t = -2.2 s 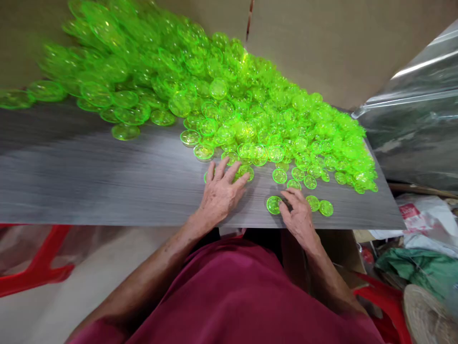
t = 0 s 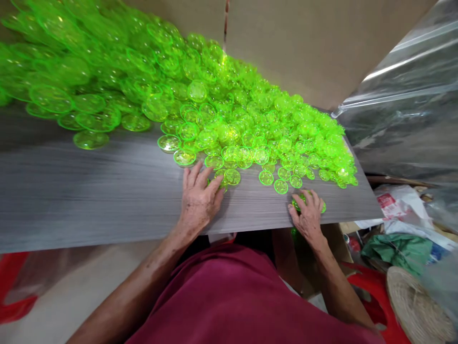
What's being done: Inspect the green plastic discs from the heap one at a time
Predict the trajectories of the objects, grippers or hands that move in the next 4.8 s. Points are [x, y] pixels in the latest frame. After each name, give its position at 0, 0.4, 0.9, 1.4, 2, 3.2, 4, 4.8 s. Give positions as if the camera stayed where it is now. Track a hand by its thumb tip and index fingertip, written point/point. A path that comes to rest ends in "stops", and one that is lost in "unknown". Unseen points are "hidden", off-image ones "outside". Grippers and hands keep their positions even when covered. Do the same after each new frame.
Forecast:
green plastic disc: [297, 203] [327, 222] hidden hidden hidden hidden hidden hidden
green plastic disc: [307, 202] [329, 222] hidden hidden hidden hidden hidden hidden
green plastic disc: [321, 206] [331, 223] hidden hidden hidden hidden hidden hidden
green plastic disc: hidden [219, 187] [219, 187] [219, 187] [215, 194] [225, 190] [236, 201] [239, 198]
green plastic disc: hidden hidden hidden hidden hidden [255, 186] [260, 187] [267, 188]
left hand: [221, 186]/[224, 178] [206, 179]/[210, 171] [184, 183]/[184, 172] [221, 190]/[217, 174] [210, 170]/[212, 166] [228, 198]/[227, 189] [214, 180]/[220, 177] [237, 207]/[237, 192]
right hand: [292, 204]/[292, 195] [322, 218]/[324, 212] [330, 223]/[330, 218] [253, 190]/[248, 180] [234, 175]/[231, 174] [252, 175]/[245, 175] [256, 193]/[257, 180] [266, 195]/[264, 177]

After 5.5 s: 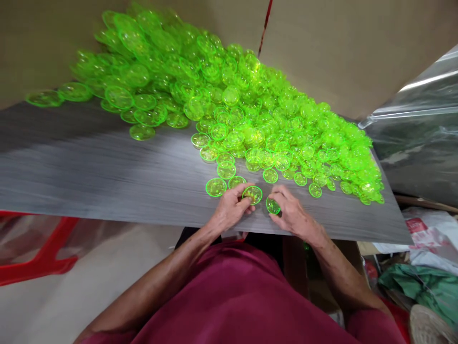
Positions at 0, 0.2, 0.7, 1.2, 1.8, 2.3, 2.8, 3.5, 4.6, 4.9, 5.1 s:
green plastic disc: [252, 195] [255, 197] [264, 202] [264, 200] [270, 205] [270, 207] [270, 210] [271, 211] stops
left hand: [251, 198]/[257, 186] [251, 201]/[258, 183] [263, 203]/[269, 190] [263, 198]/[268, 189] [268, 205]/[268, 196] [268, 203]/[273, 197] [269, 206]/[273, 200] [271, 217]/[276, 199] [277, 216]/[281, 206] [275, 219]/[280, 205] [275, 222]/[280, 208]
right hand: [272, 210]/[263, 200] [278, 205]/[269, 196] [275, 209]/[271, 191] [257, 216]/[262, 192] [256, 216]/[262, 191] [276, 213]/[274, 192] [272, 218]/[269, 197] [273, 218]/[271, 203] [273, 224]/[272, 206] [272, 221]/[269, 208] [274, 225]/[270, 209]

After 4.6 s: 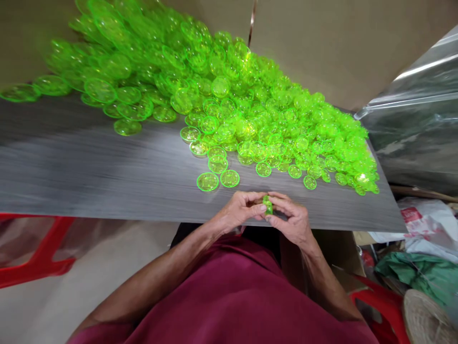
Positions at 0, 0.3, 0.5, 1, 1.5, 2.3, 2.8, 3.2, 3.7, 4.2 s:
green plastic disc: [266, 205] [265, 205] [265, 206] [265, 208] [267, 205] [278, 192] [278, 192] [278, 192] [273, 196] [265, 194]
green plastic disc: [268, 205] [267, 205] [267, 206] [267, 208] [269, 205] [278, 192] [278, 192] [278, 192] [273, 196] [265, 194]
left hand: [270, 209]/[275, 199] [268, 212]/[274, 198] [268, 215]/[274, 200] [268, 219]/[272, 204] [269, 214]/[274, 201] [255, 194]/[260, 189] [254, 194]/[260, 189] [254, 194]/[260, 190] [258, 198]/[266, 189] [262, 200]/[265, 190]
right hand: [267, 217]/[266, 199] [266, 214]/[262, 200] [268, 218]/[262, 201] [267, 218]/[262, 204] [265, 218]/[262, 202] [285, 192]/[282, 179] [289, 174]/[283, 155] [287, 171]/[283, 161] [272, 205]/[266, 190] [265, 201]/[261, 193]

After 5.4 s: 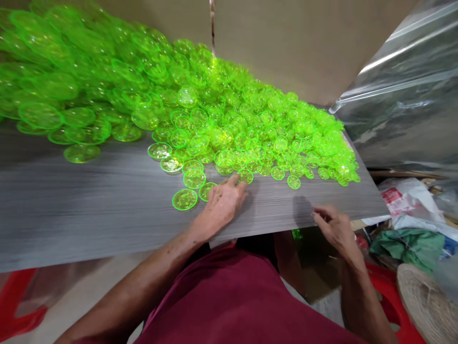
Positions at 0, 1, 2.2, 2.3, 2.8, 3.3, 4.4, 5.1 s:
green plastic disc: hidden [244, 187] [233, 201] [232, 202] [224, 203] [225, 202] [235, 205] [240, 209]
green plastic disc: hidden [258, 185] [251, 188] [251, 192] [249, 195] [246, 203] [243, 204] [244, 209]
left hand: [243, 191]/[245, 188] [243, 193]/[243, 192] [229, 207]/[233, 194] [228, 209]/[231, 194] [221, 213]/[224, 194] [226, 213]/[226, 193] [234, 214]/[236, 200] [239, 217]/[238, 201]
right hand: [314, 213]/[311, 210] [255, 184]/[247, 172] [243, 186]/[236, 184] [243, 190]/[236, 190] [245, 192]/[239, 190] [253, 202]/[246, 198] [242, 219]/[243, 195] [240, 223]/[240, 200]

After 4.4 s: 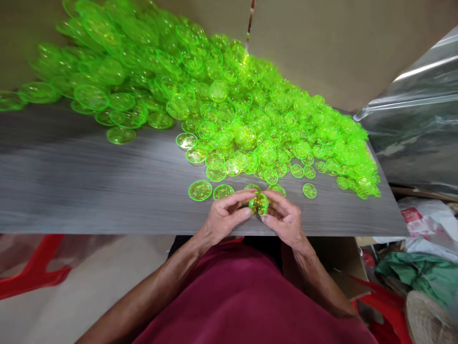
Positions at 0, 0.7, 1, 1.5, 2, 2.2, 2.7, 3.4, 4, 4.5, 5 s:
green plastic disc: [255, 204] [259, 208] [261, 211] [263, 215] [264, 218] [264, 219] [265, 219] [264, 220] [270, 223] [270, 224] [262, 226]
green plastic disc: [263, 204] [263, 208] [264, 211] [266, 215] [268, 218] [268, 218] [268, 219] [267, 220] [270, 223] [272, 224] [262, 226]
left hand: [254, 212]/[256, 198] [259, 216]/[258, 200] [262, 222]/[260, 205] [262, 225]/[261, 211] [263, 230]/[262, 213] [264, 229]/[263, 213] [265, 229]/[264, 214] [269, 226]/[265, 208] [268, 227]/[271, 214] [273, 225]/[272, 223] [270, 213]/[260, 218]
right hand: [261, 218]/[263, 194] [258, 222]/[261, 199] [261, 221]/[261, 205] [259, 228]/[268, 208] [263, 229]/[269, 210] [262, 230]/[270, 211] [264, 231]/[269, 213] [266, 237]/[268, 209] [270, 227]/[268, 211] [268, 228]/[267, 212] [258, 243]/[265, 210]

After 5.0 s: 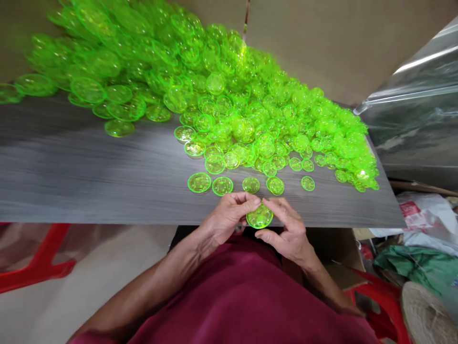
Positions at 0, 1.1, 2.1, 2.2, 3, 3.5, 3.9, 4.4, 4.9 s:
green plastic disc: [259, 215] [260, 213] [262, 220] [262, 221] [260, 226] [259, 221] [254, 228] [260, 221] [260, 221]
green plastic disc: [259, 215] [262, 213] [262, 220] [262, 221] [260, 226] [259, 221] [254, 228] [260, 221] [260, 221]
left hand: [267, 202]/[257, 208] [260, 210]/[259, 208] [263, 224]/[269, 210] [263, 225]/[269, 212] [259, 227]/[266, 220] [259, 225]/[265, 214] [257, 232]/[260, 223] [261, 216]/[263, 213] [263, 204]/[258, 212]
right hand: [255, 231]/[261, 199] [267, 222]/[262, 214] [263, 224]/[262, 216] [262, 226]/[260, 216] [262, 233]/[256, 220] [264, 229]/[260, 211] [260, 234]/[256, 215] [264, 221]/[260, 214] [260, 212]/[262, 211]

